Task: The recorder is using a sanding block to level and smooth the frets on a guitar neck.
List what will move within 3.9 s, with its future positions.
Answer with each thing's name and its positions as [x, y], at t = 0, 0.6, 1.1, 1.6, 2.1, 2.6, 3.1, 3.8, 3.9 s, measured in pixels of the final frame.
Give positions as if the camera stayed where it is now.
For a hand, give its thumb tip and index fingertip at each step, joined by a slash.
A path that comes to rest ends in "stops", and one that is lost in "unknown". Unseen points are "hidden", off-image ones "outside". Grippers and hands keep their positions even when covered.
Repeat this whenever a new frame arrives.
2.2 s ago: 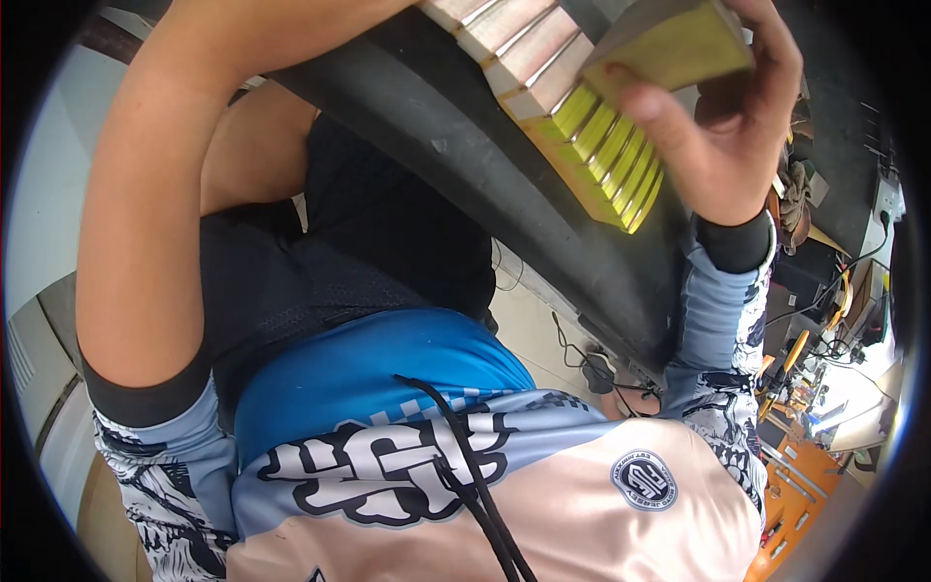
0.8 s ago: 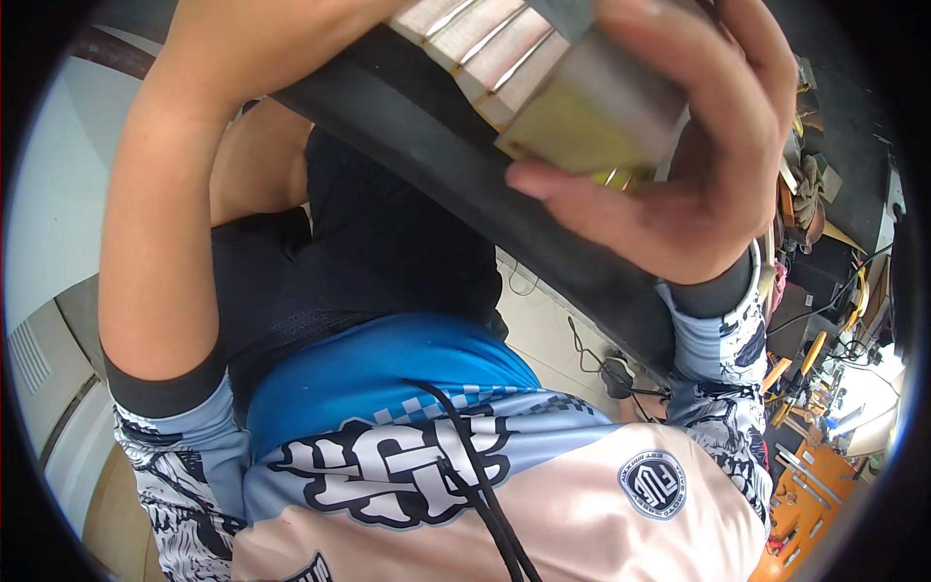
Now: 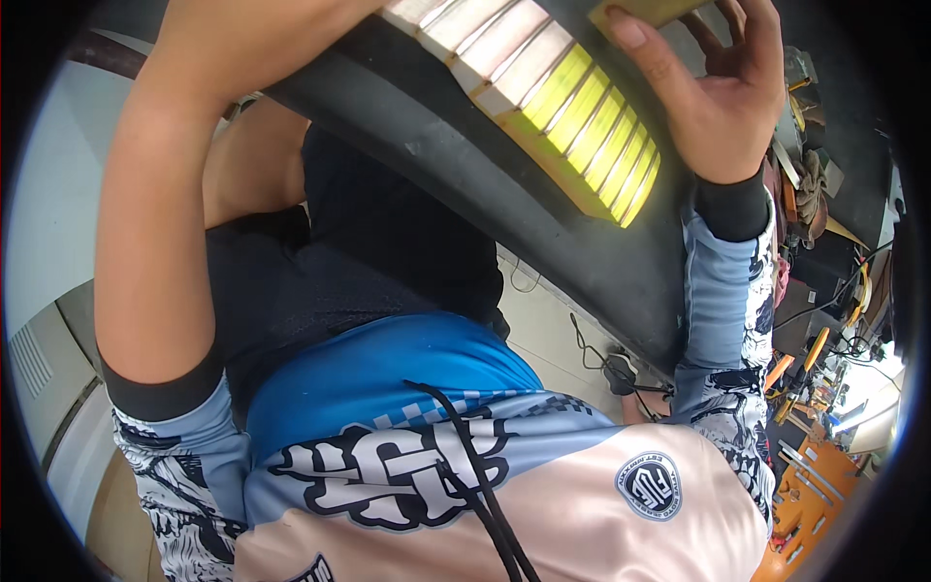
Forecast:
yellow-grey sanding block: [647, 10] [628, 0] [630, 24] [597, 55] [607, 22] outside [599, 20] [573, 69] [586, 38]
right hand: [612, 27]/outside [594, 46]/outside [584, 100]/outside [555, 111]/outside [567, 70]/outside [563, 105]/outside [541, 67]/outside [547, 120]/outside [558, 98]/outside

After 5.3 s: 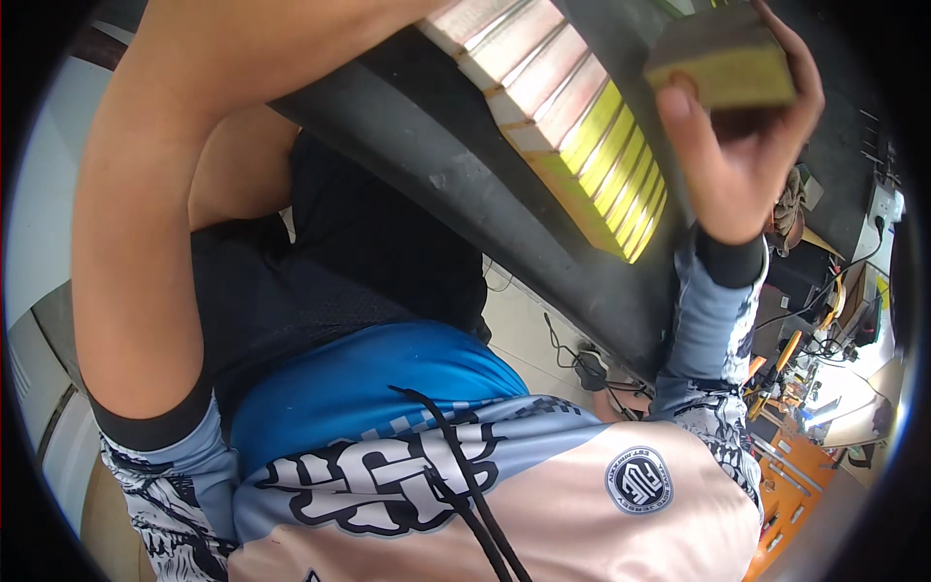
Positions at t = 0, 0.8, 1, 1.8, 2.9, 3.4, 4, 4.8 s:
yellow-grey sanding block: [720, 61] [690, 83] [690, 59] [769, 198] [725, 322] [738, 322] [808, 223] [731, 130]
left hand: outside outside outside outside [596, 86]/outside outside [615, 29]/outside [613, 14]/outside
right hand: [653, 98]/[779, 24] [600, 119]/[790, 7] unknown

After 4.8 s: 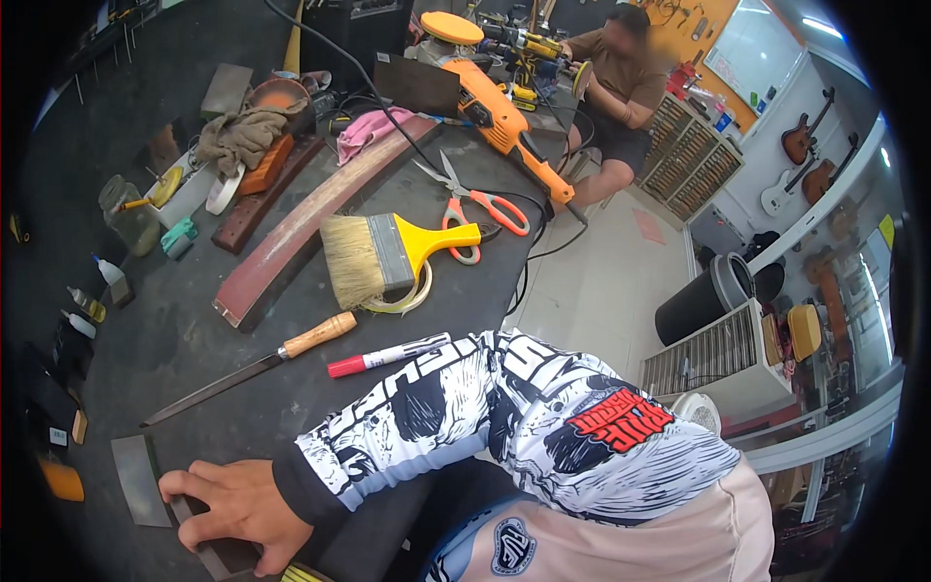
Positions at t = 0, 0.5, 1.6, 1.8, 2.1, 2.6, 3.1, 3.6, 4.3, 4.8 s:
right hand: [269, 561]/[202, 539] [270, 556]/[207, 540] [278, 550]/[217, 547] [277, 550]/[217, 547] [276, 551]/[216, 549] [279, 549]/[225, 555] stops

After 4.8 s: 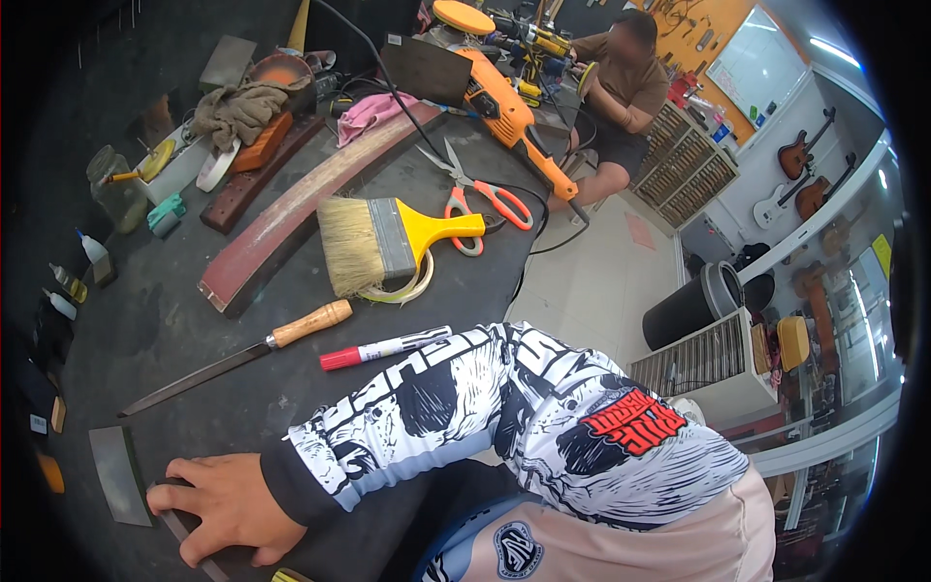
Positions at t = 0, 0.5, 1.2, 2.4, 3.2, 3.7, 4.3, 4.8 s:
yellow-grey sanding block: [200, 541] [201, 541] hidden [215, 503] outside outside outside outside

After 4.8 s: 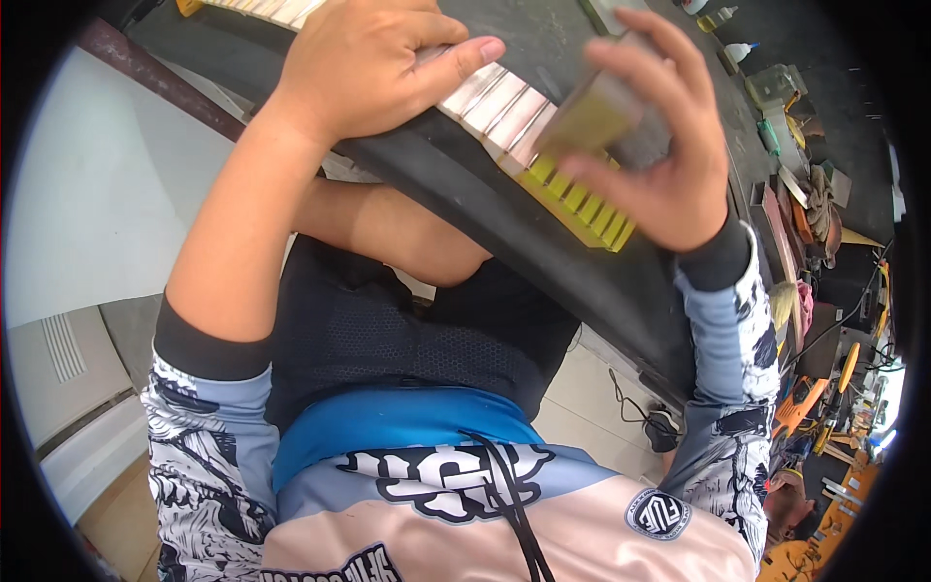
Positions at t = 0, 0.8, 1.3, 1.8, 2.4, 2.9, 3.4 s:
yellow-grey sanding block: [599, 105] [587, 138] [582, 138] [606, 117] [579, 123] [603, 115] [620, 80]
left hand: [484, 56]/[455, 45] [466, 41]/[444, 34] [469, 46]/[446, 40] [482, 46]/[453, 42] [479, 40]/[451, 36] [469, 39]/[442, 32] [480, 43]/[453, 37]
right hand: [571, 176]/[583, 69] [544, 183]/[549, 70] [543, 212]/[561, 53] [564, 150]/[599, 28] [553, 213]/[578, 52] [573, 156]/[595, 24] [594, 121]/[624, 17]

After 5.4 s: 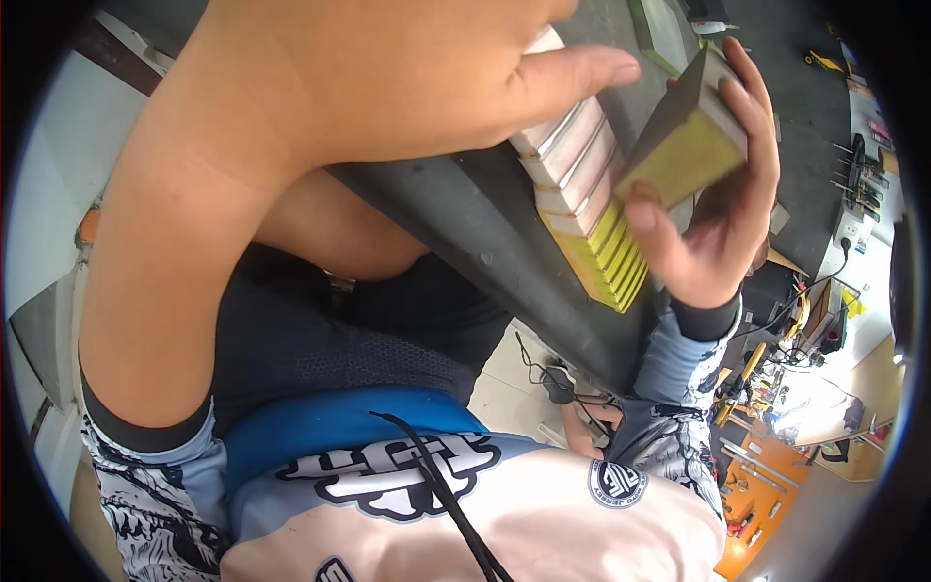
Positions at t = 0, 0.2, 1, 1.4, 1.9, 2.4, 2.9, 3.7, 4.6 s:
yellow-grey sanding block: [684, 138] [673, 151] [666, 173] [669, 166] [669, 148] [675, 136] [674, 156] [679, 138] [672, 171]
left hand: [585, 67]/[482, 29] [571, 64]/[470, 33] [600, 74]/[500, 35] [581, 69]/[482, 33] [579, 65]/[483, 28] [586, 66]/[488, 33] [583, 66]/[487, 32] [583, 70]/[486, 32] [607, 80]/[504, 38]
right hand: [629, 191]/[738, 65] [605, 214]/[725, 76] [582, 236]/[710, 95] [599, 226]/[705, 95] [610, 192]/[703, 70] [615, 179]/[688, 58] [607, 192]/[698, 72] [613, 185]/[715, 71] [593, 222]/[704, 106]

